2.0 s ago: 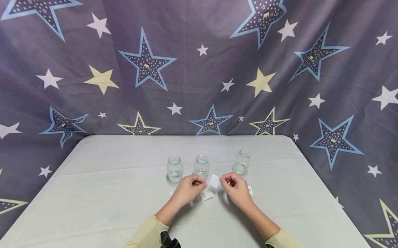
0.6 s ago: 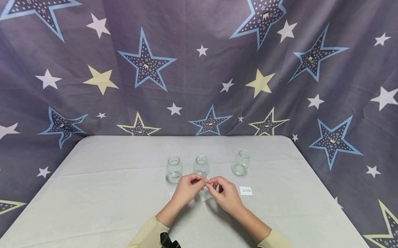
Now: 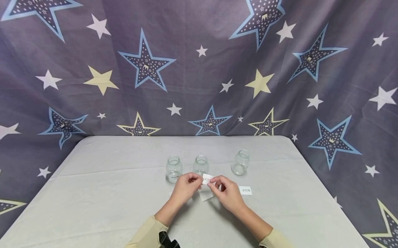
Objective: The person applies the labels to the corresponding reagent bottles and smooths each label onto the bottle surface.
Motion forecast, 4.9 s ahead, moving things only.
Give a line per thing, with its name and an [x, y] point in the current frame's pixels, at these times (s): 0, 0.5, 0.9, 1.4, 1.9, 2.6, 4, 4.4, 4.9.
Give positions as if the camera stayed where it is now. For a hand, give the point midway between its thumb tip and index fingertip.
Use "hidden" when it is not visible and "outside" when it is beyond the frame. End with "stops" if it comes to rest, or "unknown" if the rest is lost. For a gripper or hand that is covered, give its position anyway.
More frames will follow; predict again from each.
white printed label: [208, 179] [207, 179] [206, 180] [203, 179] [202, 177] [202, 175] stops
left hand: [198, 179] [197, 179] [196, 181] [193, 181] [192, 179] [192, 177] [190, 170] stops
right hand: [205, 183] [208, 179] [207, 179] [205, 177] [204, 176] [203, 175] [201, 168] [204, 167] [202, 170]

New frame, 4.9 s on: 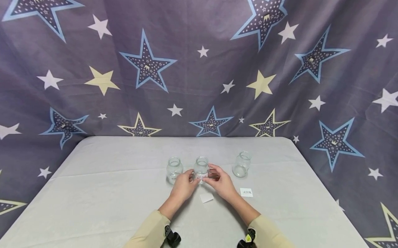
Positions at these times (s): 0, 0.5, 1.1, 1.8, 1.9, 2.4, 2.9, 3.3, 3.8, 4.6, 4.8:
white printed label: [246, 193] [246, 193] [246, 193] [246, 193] [246, 193] [246, 193] [245, 191] [245, 191] [246, 188] [241, 181] [241, 181]
left hand: [192, 174] [190, 172] [190, 172] [210, 183] [213, 184] [232, 191] [235, 190] [236, 190] [236, 190] [233, 186] [235, 185]
right hand: [202, 171] [205, 171] [206, 171] [222, 176] [225, 177] [238, 183] [241, 190] [241, 191] [240, 188] [239, 181] [238, 183]

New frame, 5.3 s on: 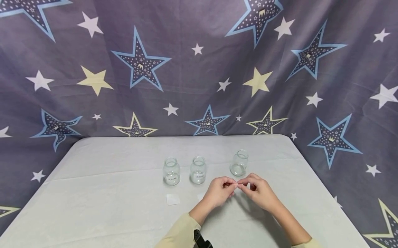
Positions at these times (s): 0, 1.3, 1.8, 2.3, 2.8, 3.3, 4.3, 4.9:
white printed label: [237, 183] [243, 178] [246, 176] [250, 172] [248, 173] [249, 173] [244, 175] [236, 179]
white label backing paper: [236, 184] [238, 182] [239, 181] [241, 185] [237, 193] stops
left hand: [233, 185] [231, 187] [231, 188] [232, 190] [229, 198] [227, 199] [229, 196] [227, 181]
right hand: [234, 185] [243, 177] [248, 175] [253, 171] [251, 173] [251, 173] [246, 174] [238, 177]

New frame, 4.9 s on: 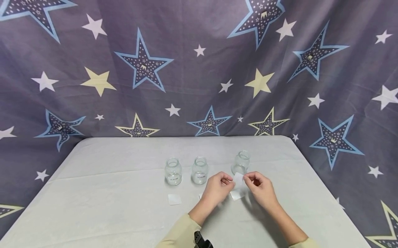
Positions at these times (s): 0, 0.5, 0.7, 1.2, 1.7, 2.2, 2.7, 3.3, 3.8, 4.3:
white printed label: [238, 179] [235, 180] [233, 182] [233, 182] [234, 177] [235, 174] [238, 175] [243, 174] [243, 172] [243, 170]
left hand: [229, 181] [229, 176] [228, 175] [228, 177] [226, 176] [225, 173] [229, 174] [234, 174] [233, 172] [233, 170]
right hand: [240, 177] [233, 180] [232, 181] [229, 183] [228, 183] [231, 181] [239, 175] [244, 174] [244, 173] [244, 170]

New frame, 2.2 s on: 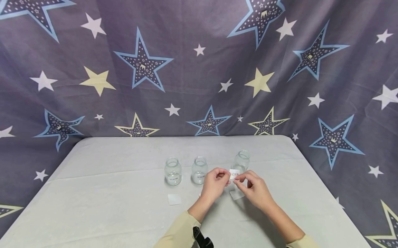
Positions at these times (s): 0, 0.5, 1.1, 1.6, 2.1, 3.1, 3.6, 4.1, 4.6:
white printed label: [234, 174] [238, 175] [243, 174] [243, 172] [243, 170] stops
left hand: [225, 173] [229, 174] [233, 174] [233, 172] [233, 170] [232, 161] [232, 161] [231, 165] [231, 166]
right hand: [231, 181] [239, 175] [244, 174] [244, 172] [244, 170] [242, 164] stops

